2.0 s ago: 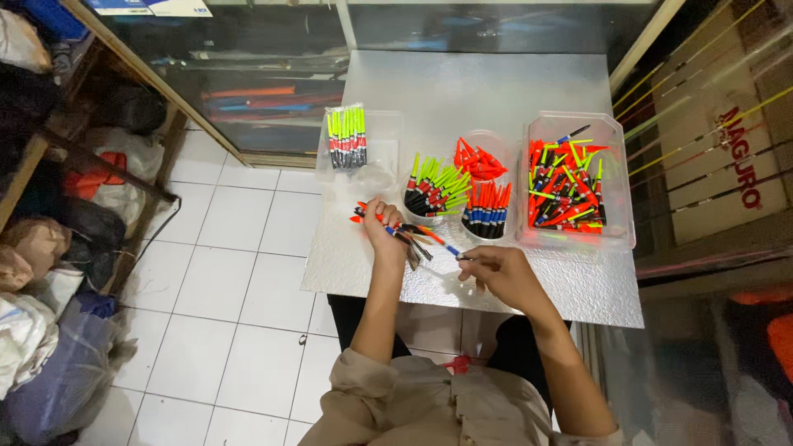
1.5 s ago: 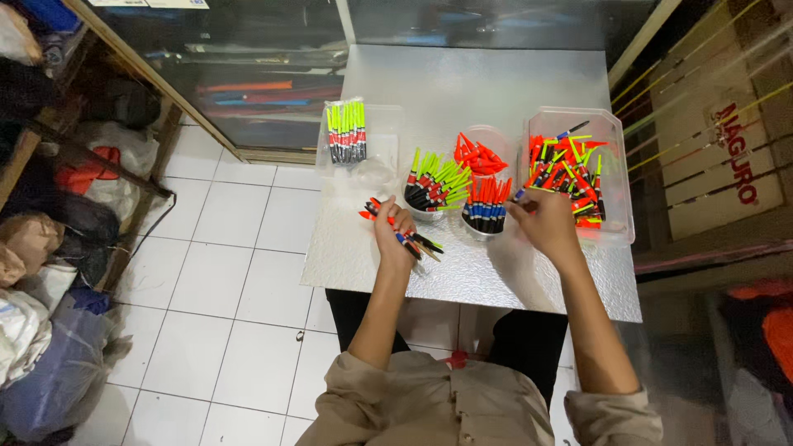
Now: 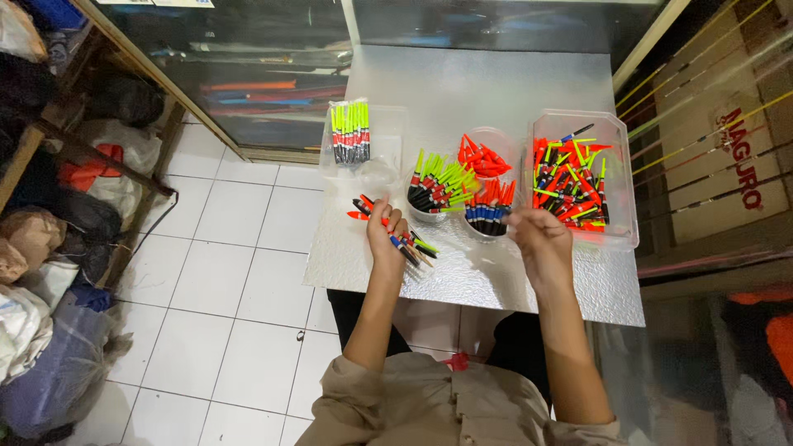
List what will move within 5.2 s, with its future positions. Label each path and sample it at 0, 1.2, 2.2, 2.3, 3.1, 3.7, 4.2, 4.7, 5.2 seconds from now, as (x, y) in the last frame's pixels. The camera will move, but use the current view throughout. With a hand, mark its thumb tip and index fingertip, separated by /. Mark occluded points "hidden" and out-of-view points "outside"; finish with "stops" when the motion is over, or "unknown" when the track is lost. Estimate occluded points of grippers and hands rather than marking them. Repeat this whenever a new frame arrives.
bunch of mixed fishing floats: (394, 234) (385, 245) (392, 248) (394, 247) (423, 258) (391, 257) (398, 260) (402, 261) (395, 261)
green-tipped black float: hidden hidden hidden hidden (453, 203) (478, 152) (410, 187) (426, 199) (429, 167)
left hand: (387, 195)/(381, 215) (399, 211)/(389, 220) (408, 215)/(397, 223) (411, 215)/(401, 221) (451, 226)/(449, 233) (404, 219)/(411, 226) (416, 225)/(423, 235) (423, 230)/(434, 229) (412, 231)/(425, 223)
right hand: (514, 220)/(516, 211) (440, 192)/(445, 180) (437, 183)/(436, 176) (435, 185)/(436, 177) (457, 190)/(458, 179) (485, 125)/(502, 110) (405, 181)/(405, 183) (432, 181)/(430, 179) (437, 175)/(432, 160)

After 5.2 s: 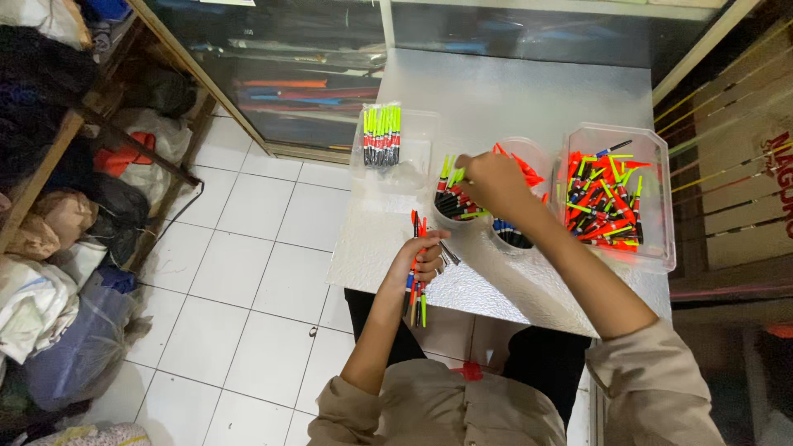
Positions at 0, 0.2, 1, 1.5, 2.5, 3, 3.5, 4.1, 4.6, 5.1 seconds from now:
bunch of mixed fishing floats: (416, 268) (411, 268) (427, 252) (401, 257) (389, 261) (402, 253) (381, 246) (380, 248) (385, 250) (414, 249)
green-tipped black float: (456, 176) (445, 191) hidden hidden hidden hidden hidden hidden hidden hidden
green-tipped black float: hidden hidden (450, 267) (509, 228) (490, 198) hidden hidden hidden hidden hidden
green-tipped black float: hidden hidden hidden hidden hidden (430, 276) (512, 208) (451, 168) (449, 173) hidden
thin wooden-stemmed float: hidden hidden hidden hidden hidden (423, 273) (413, 251) (412, 255) (420, 258) (469, 262)
left hand: (435, 239)/(449, 232) (429, 240)/(442, 232) (431, 215)/(433, 207) (394, 223)/(394, 210) (382, 228)/(382, 215) (400, 219)/(399, 211) (378, 215)/(378, 202) (375, 216)/(375, 203) (382, 215)/(382, 203) (415, 211)/(416, 200)
right hand: (464, 185)/(460, 169) (448, 200)/(445, 183) (461, 286)/(460, 276) (519, 234)/(520, 230) (491, 202)/(488, 192) (446, 292)/(444, 282) (490, 240)/(535, 180) (447, 184)/(444, 135) (473, 186)/(478, 153) (486, 286)/(482, 271)

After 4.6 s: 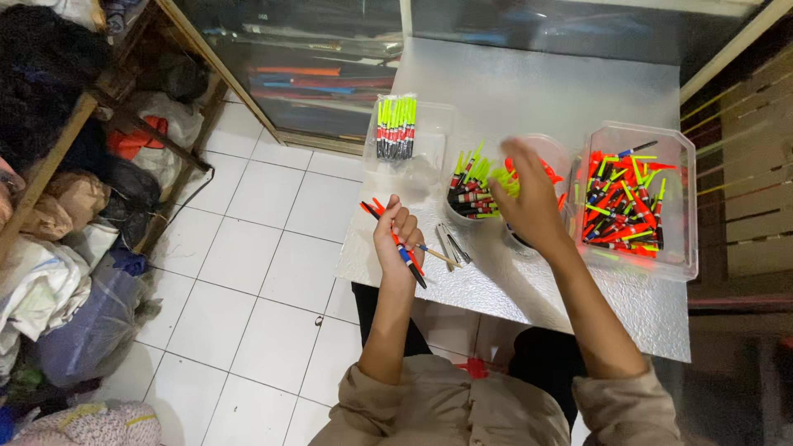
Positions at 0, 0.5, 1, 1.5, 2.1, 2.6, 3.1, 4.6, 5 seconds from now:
bunch of mixed fishing floats: (398, 244) (427, 244) (429, 262) (423, 272) (426, 274) (443, 273) (481, 281) (481, 282) (471, 274)
thin wooden-stemmed float: (432, 253) (484, 260) (586, 212) (571, 202) (557, 236) hidden hidden hidden (558, 234)
short orange float: hidden hidden hidden hidden hidden hidden (504, 253) (508, 232) (565, 162)
left hand: (396, 208)/(396, 195) (429, 205)/(432, 194) (438, 230)/(443, 219) (432, 242)/(436, 232) (436, 243)/(440, 233) (457, 244)/(462, 234) (515, 272)/(516, 266) (517, 263)/(532, 264) (504, 252)/(517, 251)
right hand: (493, 182)/(500, 148) (500, 285)/(497, 269) (607, 213)/(594, 205) (591, 212)/(594, 200) (561, 233)/(559, 236) (538, 238)/(538, 237) (511, 253)/(511, 243) (509, 219)/(501, 214) (576, 156)/(580, 147)

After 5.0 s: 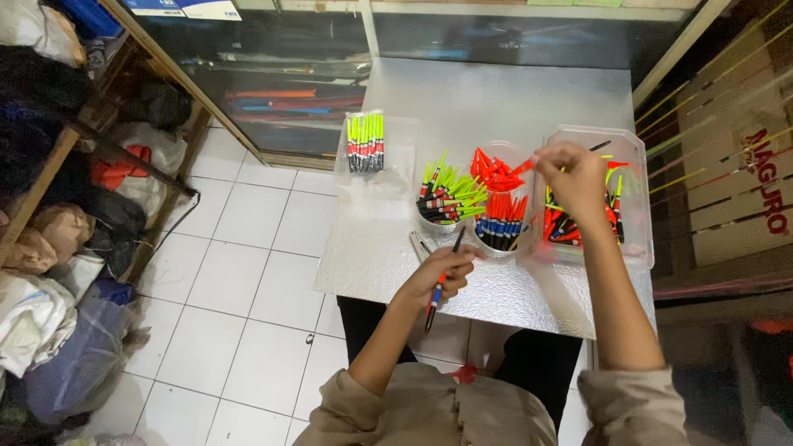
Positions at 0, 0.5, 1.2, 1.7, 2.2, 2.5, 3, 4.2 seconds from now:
bunch of mixed fishing floats: (441, 280) (436, 272) (457, 287) (439, 288) (425, 280) (436, 274) (447, 256) hidden
orange, blue and black float: (456, 245) (444, 238) (476, 247) (498, 227) (526, 196) (504, 214) hidden hidden
orange, blue and black float: hidden hidden hidden (435, 299) (425, 285) (436, 275) (458, 267) hidden
orange, blue and black float: hidden hidden hidden hidden hidden hidden (443, 259) (420, 265)
left hand: (471, 256)/(484, 254) (463, 245)/(471, 236) (493, 269)/(499, 252) (471, 265)/(479, 252) (448, 241)/(450, 234) (450, 229)/(448, 227) (434, 213)/(431, 211) (388, 228)/(408, 221)
right hand: (532, 161)/(535, 152) (517, 161)/(522, 153) (495, 229)/(493, 222) (518, 201)/(517, 204) (535, 190)/(530, 181) (519, 226)/(507, 222) (476, 278)/(471, 259) (475, 252)/(488, 218)

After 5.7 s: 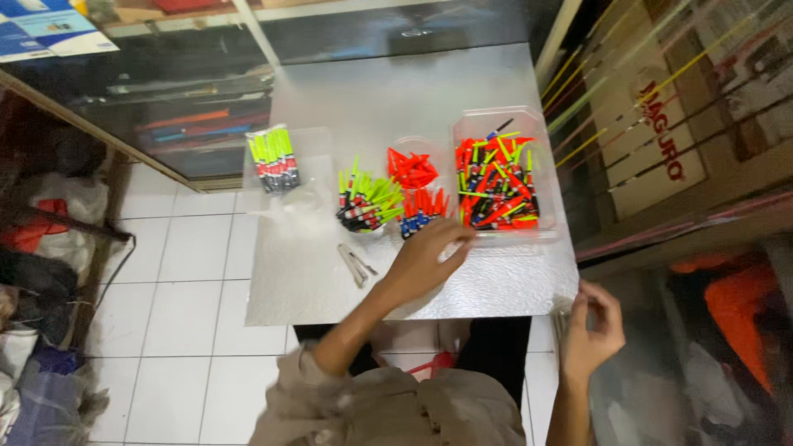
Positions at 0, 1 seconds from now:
left hand: (470, 246)/(476, 238) (509, 215)/(514, 214)
right hand: (585, 296)/(583, 288) (606, 290)/(606, 282)

